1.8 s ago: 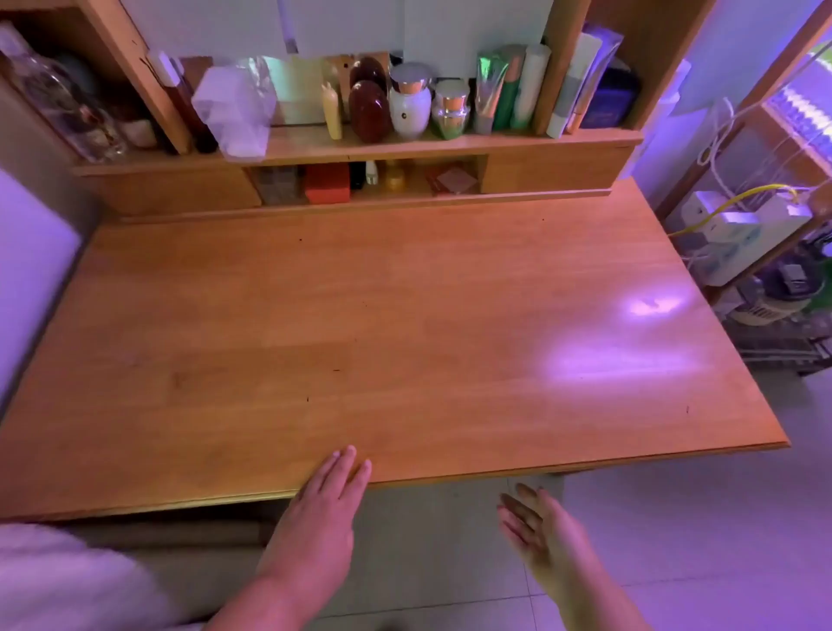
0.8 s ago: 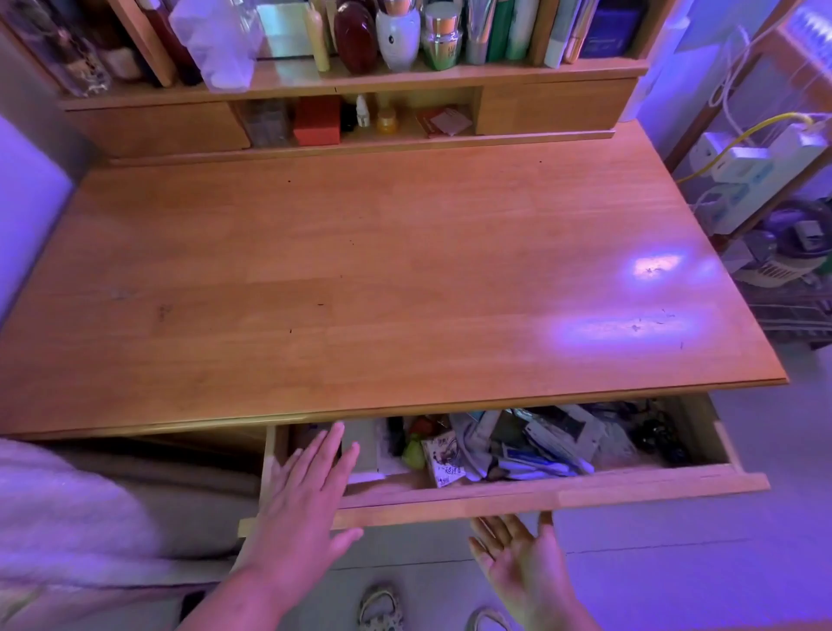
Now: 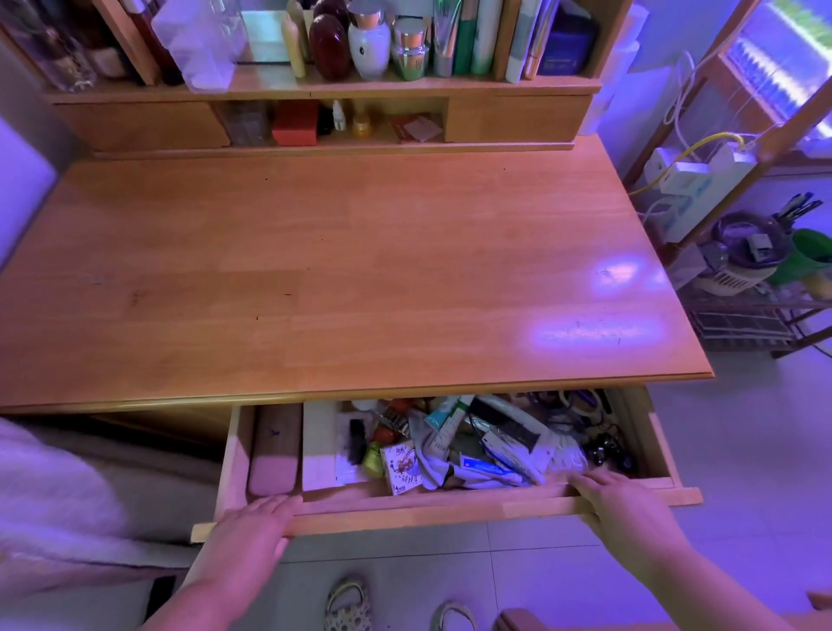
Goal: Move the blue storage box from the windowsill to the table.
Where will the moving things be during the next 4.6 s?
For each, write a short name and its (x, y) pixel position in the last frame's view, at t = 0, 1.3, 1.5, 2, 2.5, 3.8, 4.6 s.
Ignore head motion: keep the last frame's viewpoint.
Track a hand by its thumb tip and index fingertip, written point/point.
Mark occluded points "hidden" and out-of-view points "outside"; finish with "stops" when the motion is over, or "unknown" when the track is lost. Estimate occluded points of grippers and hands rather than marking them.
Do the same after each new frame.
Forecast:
wide wooden drawer: (445, 462) hidden hidden hidden hidden (464, 469) (464, 469)

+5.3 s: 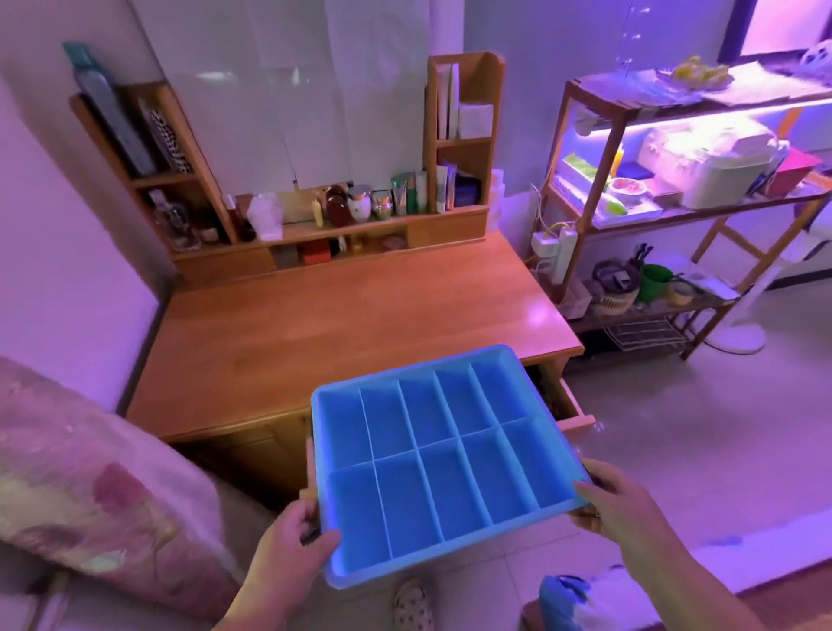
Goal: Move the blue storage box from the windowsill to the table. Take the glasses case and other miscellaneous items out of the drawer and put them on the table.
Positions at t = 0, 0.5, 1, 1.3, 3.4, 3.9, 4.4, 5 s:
wide wooden drawer: (553, 397) (553, 397) (553, 397) (553, 397) hidden hidden hidden (415, 474)
blue divided storage box: (439, 453) (478, 322) (477, 302) stops
left hand: (337, 539)/(334, 524) (400, 356)/(400, 343) (423, 329)/(422, 321) (427, 324)/(416, 321) unknown
right hand: (577, 492)/(564, 470) (576, 349)/(561, 330) (557, 311)/(548, 303) (561, 306)/(563, 306) unknown

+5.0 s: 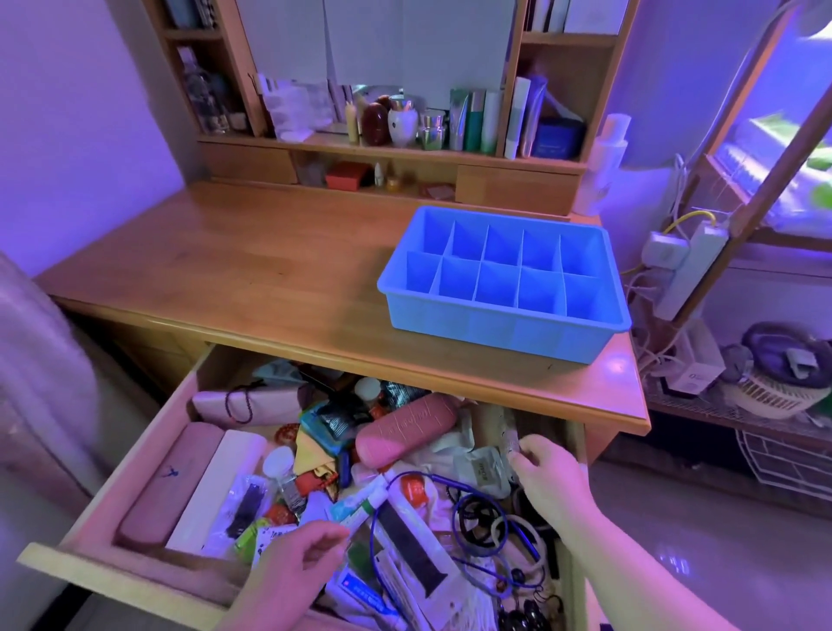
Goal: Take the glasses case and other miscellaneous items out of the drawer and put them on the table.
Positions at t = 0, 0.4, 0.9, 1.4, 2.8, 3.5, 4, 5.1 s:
patterned grey glasses case: (501, 429) (383, 468) (227, 328) (282, 270) (249, 236) stops
triangular lilac glasses case: (251, 405) (251, 405) (251, 405) (251, 405) (295, 314) (329, 279) stops
flat white glasses case: (217, 488) (217, 488) (217, 488) (217, 488) (217, 488) (217, 488) (245, 489) (233, 345)
left hand: (344, 555)/(356, 541) (391, 529)/(368, 464) (199, 382)/(194, 349) (265, 303)/(240, 283) (235, 461)/(223, 432) (220, 487)/(196, 459) (239, 510)/(189, 491) (197, 348)/(202, 357)
right hand: (517, 453)/(518, 468) (367, 534)/(383, 547) (429, 402)/(425, 370) (416, 385)/(425, 364) (309, 323)/(327, 298) (338, 312)/(343, 304) (311, 459)/(297, 444) (352, 348)/(349, 330)

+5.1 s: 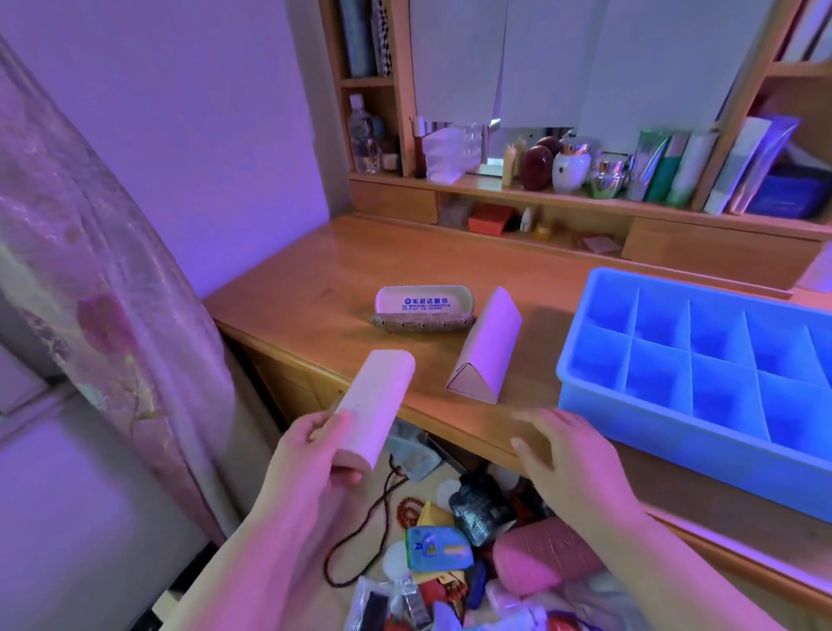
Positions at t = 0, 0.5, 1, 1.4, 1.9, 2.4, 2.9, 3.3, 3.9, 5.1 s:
flat white glasses case: (373, 406) (404, 342) stops
pale pink glasses case with deer logo: hidden hidden (302, 521) (323, 543) (368, 506) (353, 343) (358, 338) (367, 320) stops
rounded rose pink glasses case: (543, 556) (543, 556) (545, 555) (552, 573) (518, 515) (431, 356) (451, 329) stops
dark hinged jewelry box: (455, 451) (455, 451) (455, 451) (455, 451) (455, 451) (455, 451) (455, 451) (455, 451) (455, 451) (486, 504)
left hand: (344, 412)/(346, 421) (387, 385)/(372, 358) (308, 543)/(285, 509) (319, 583)/(284, 552) (375, 530)/(350, 516) (352, 348)/(338, 344) (344, 363)/(331, 375) (373, 426)/(376, 401) (456, 538)/(458, 508) (514, 524)/(461, 466)
right hand: (513, 443)/(511, 418) (526, 468)/(507, 438) (569, 582)/(559, 496) (581, 614)/(570, 534) (503, 586)/(541, 541) (420, 370)/(421, 360) (428, 370)/(444, 355) (551, 621)/(532, 578) (565, 603)/(555, 586) (523, 605)/(533, 519)

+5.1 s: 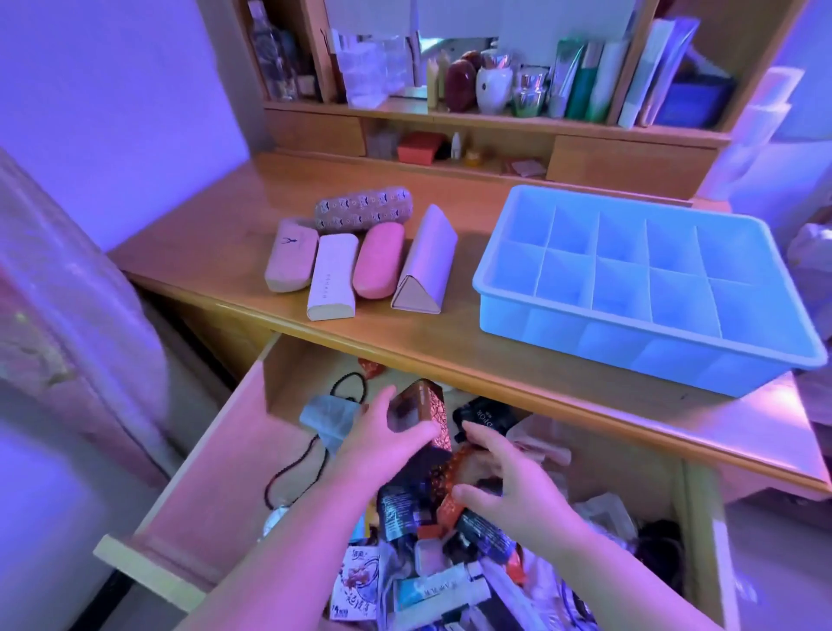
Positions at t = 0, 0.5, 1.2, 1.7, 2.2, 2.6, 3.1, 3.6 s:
triangular lilac glasses case: (425, 260) (425, 260) (425, 260) (425, 260) (425, 260) (430, 245) (403, 236) (370, 245)
flat white glasses case: (333, 275) (333, 275) (333, 275) (333, 275) (333, 275) (333, 275) (299, 272) (281, 264)
pale pink glasses case with deer logo: (291, 255) (291, 255) (291, 255) (291, 255) (291, 255) (291, 255) (270, 250) (256, 243)
rounded rose pink glasses case: (378, 259) (378, 259) (378, 259) (378, 259) (378, 259) (378, 259) (352, 239) (333, 241)
dark hinged jewelry box: (420, 416) (501, 500) (513, 461) (473, 406) (433, 368) (450, 352) (426, 321) (420, 259)
left hand: (439, 425)/(395, 385) (538, 610)/(489, 435) (539, 540)/(508, 398) (465, 455)/(435, 370) (407, 362)/(405, 379) (420, 299)/(424, 252) (383, 284)/(392, 245) (396, 301)/(402, 291)
right hand: (449, 489)/(458, 419) (494, 446)/(451, 464) (535, 413)/(477, 419) (522, 434)/(517, 370) (486, 388)/(479, 403) (476, 390)/(469, 400) (440, 353)/(434, 368) (427, 290)/(420, 295)

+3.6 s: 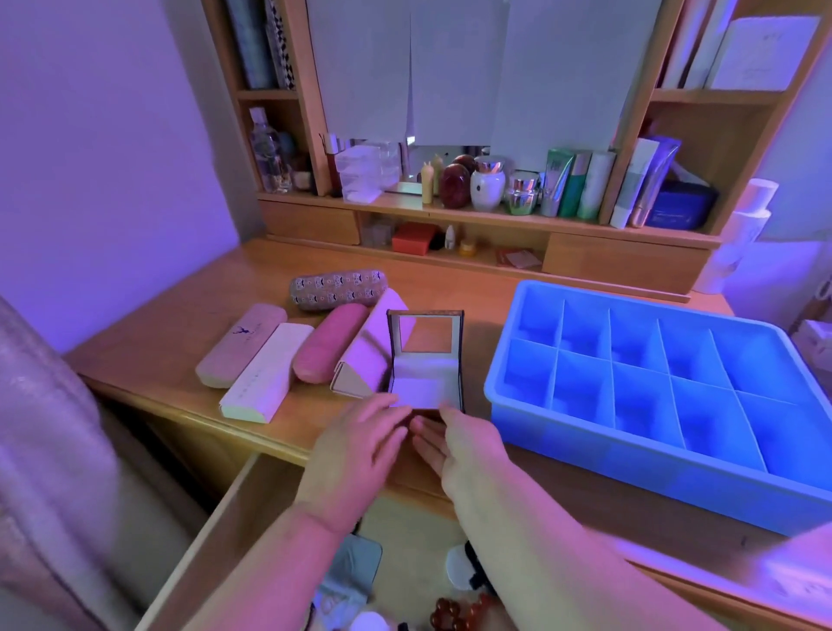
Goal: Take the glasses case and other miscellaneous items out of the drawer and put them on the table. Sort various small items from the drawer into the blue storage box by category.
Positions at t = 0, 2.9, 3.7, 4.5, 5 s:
dark spouted DPOR pouch: outside outside outside (682, 584) outside
left hand: (402, 423)/(408, 408) outside/(385, 590) outside (627, 579)/(636, 521) (601, 480)/(593, 471)
right hand: (435, 404)/(428, 412) outside outside outside outside

